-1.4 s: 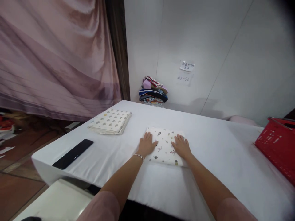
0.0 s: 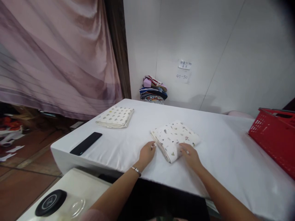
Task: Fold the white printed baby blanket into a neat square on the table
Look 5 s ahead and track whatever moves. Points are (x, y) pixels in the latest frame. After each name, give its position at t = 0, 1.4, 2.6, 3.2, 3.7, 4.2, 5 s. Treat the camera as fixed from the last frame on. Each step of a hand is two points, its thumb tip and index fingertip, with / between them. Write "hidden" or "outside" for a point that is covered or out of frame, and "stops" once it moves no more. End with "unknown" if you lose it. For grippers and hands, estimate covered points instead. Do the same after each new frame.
left hand: (154, 147)/(155, 143) (153, 135)/(153, 136) (151, 135)/(153, 136) (150, 135)/(152, 133) (151, 136)/(154, 137) (151, 136)/(154, 136) (152, 135)/(153, 131)
right hand: (182, 149)/(179, 145) (157, 135)/(156, 137) (154, 135)/(154, 136) (156, 135)/(154, 133) (156, 135)/(153, 134) (157, 134)/(154, 132) (154, 136)/(152, 134)

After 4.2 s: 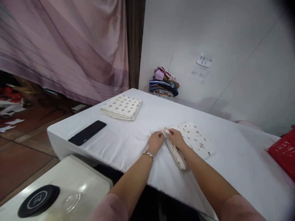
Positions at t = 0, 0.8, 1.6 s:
left hand: (162, 136)/(164, 136) (163, 134)/(164, 130) (164, 134)/(165, 132)
right hand: (169, 134)/(165, 132) (166, 136)/(162, 133) (181, 167)/(177, 160)

